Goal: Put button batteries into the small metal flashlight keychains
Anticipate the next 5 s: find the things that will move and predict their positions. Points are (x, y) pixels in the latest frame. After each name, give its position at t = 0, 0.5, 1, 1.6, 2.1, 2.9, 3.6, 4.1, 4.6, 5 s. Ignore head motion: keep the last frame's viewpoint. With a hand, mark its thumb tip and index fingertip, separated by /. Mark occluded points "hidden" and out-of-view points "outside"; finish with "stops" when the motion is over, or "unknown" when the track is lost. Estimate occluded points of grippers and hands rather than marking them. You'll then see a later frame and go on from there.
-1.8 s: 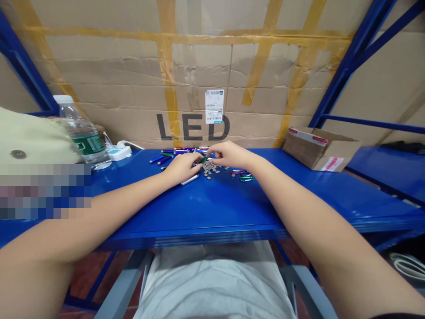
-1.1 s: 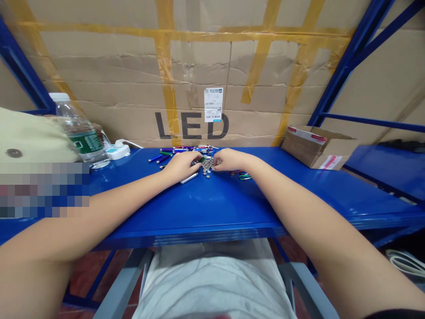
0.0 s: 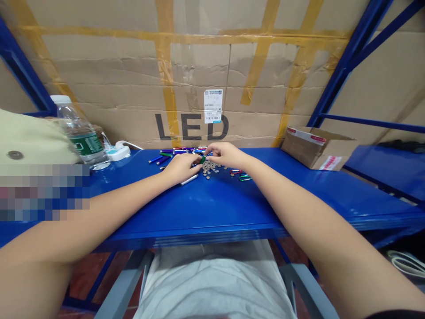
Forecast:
green metal flashlight keychain: (202, 160) (202, 160) (202, 160) (202, 159) (202, 159) (202, 159) (195, 152) (196, 155) stops
left hand: (200, 166)/(201, 165) (200, 166)/(202, 165) (199, 165)/(200, 165) (199, 166)/(201, 165) (200, 166)/(201, 165) (200, 164)/(200, 164) (194, 157)/(195, 154) (195, 159)/(197, 156) (195, 160)/(196, 158) (196, 161)/(196, 160)
right hand: (209, 158)/(205, 155) (212, 159)/(205, 158) (208, 173)/(207, 172) (209, 157)/(207, 155) (213, 156)/(209, 154) (215, 155)/(210, 155) (210, 159)/(205, 162) (209, 159)/(202, 162) (209, 160)/(203, 164) (208, 156)/(202, 155)

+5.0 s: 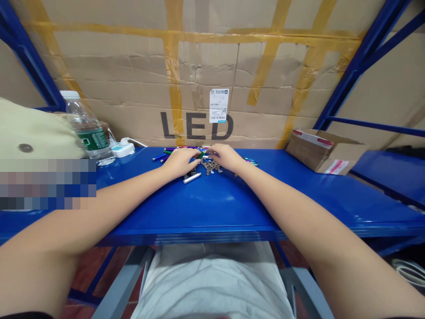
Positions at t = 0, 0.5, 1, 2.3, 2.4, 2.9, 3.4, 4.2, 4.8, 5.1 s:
left hand: (200, 160)/(200, 159) (201, 160)/(206, 156) (201, 160)/(207, 155) (200, 155)/(204, 153) (200, 155)/(205, 154) (198, 152)/(204, 149) (200, 151)/(204, 151) (199, 155)/(203, 153) (202, 149)/(198, 161) (204, 149)/(201, 162)
right hand: (213, 155)/(206, 155) (214, 154)/(209, 150) (213, 153)/(210, 149) (212, 150)/(204, 149) (212, 149)/(206, 151) (209, 146)/(211, 153) (209, 147)/(212, 151) (211, 151)/(212, 157) (206, 154)/(207, 160) (213, 155)/(210, 158)

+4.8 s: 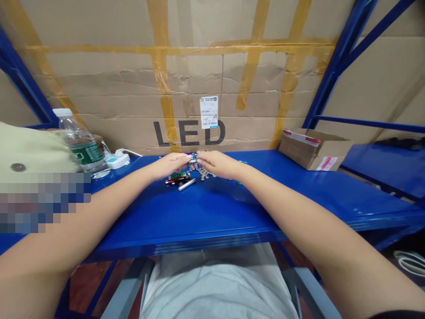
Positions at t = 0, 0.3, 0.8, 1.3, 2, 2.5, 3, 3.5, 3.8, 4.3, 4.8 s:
left hand: (194, 156)/(192, 168) (197, 156)/(194, 169) (195, 161)/(192, 159) (199, 157)/(197, 168) (202, 159)/(197, 161) (201, 156)/(199, 163) (203, 160)/(201, 165) (202, 164)/(199, 168) (202, 167)/(200, 169) (207, 161)/(204, 162) (199, 155)/(198, 157)
right hand: (199, 161)/(200, 166) (206, 161)/(203, 164) (197, 156)/(199, 165) (203, 159)/(204, 161) (202, 151)/(208, 162) (201, 151)/(208, 164) (224, 175)/(234, 173) (240, 183)/(244, 177) (237, 176)/(241, 174) (204, 162)/(207, 167) (199, 154)/(204, 166)

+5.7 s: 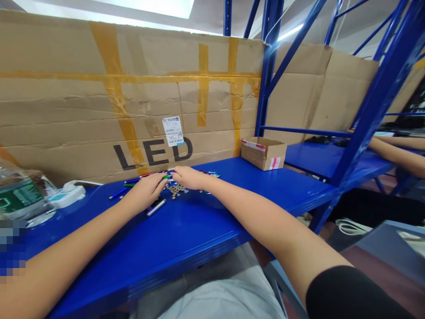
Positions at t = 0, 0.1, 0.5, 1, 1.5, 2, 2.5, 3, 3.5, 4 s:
left hand: (168, 180)/(171, 178) (168, 180)/(171, 178) (167, 177)/(169, 177) (166, 173)/(167, 174) (162, 173)/(162, 173) (146, 189)/(145, 190) (145, 190)/(146, 192) (160, 174)/(166, 169) (161, 179)/(170, 174) (161, 180)/(169, 174)
right hand: (171, 173)/(176, 179) (171, 174)/(175, 179) (173, 176)/(175, 181) (183, 170)/(185, 173) (193, 170)/(193, 171) (193, 173)/(193, 174) (192, 177)/(193, 179) (184, 191)/(182, 191) stops

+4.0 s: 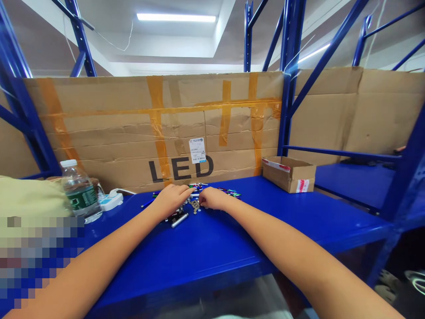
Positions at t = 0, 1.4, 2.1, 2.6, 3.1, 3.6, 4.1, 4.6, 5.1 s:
left hand: (186, 194)/(193, 189) (187, 191)/(188, 182) (188, 194)/(189, 188) (188, 193)/(191, 187) (188, 195)/(190, 192) stops
right hand: (204, 204)/(201, 205) (187, 191)/(187, 190) (185, 190)/(187, 186) (188, 189)/(185, 188) (203, 196)/(200, 196) (208, 208)/(207, 207) (207, 207)/(208, 207) (192, 194)/(195, 195) (204, 192)/(201, 192)

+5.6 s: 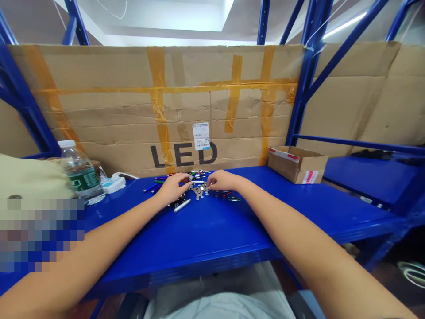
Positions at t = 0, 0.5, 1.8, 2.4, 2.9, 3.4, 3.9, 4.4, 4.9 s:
right hand: (211, 188)/(208, 189) (204, 184)/(203, 184) (197, 184)/(196, 185) (198, 183)/(193, 182) (203, 185)/(198, 183) (196, 187)/(193, 187) (197, 175)/(196, 175) (197, 178)/(194, 178) (198, 179)/(196, 180)

